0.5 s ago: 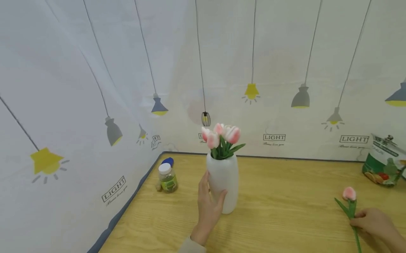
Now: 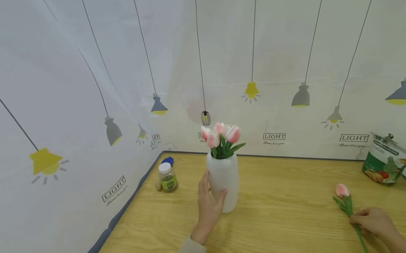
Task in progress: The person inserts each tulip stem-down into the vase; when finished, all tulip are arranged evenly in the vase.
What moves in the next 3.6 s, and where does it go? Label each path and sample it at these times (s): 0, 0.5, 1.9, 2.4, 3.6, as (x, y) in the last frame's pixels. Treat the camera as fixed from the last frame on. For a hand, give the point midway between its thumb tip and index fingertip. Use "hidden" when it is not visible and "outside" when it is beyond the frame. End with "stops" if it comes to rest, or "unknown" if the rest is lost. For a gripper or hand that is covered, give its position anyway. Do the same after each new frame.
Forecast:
pink tulip with green stem: (350, 211) (343, 201) (281, 87) (264, 92) hidden
right hand: (344, 216) (336, 200) (274, 93) (258, 98) unknown

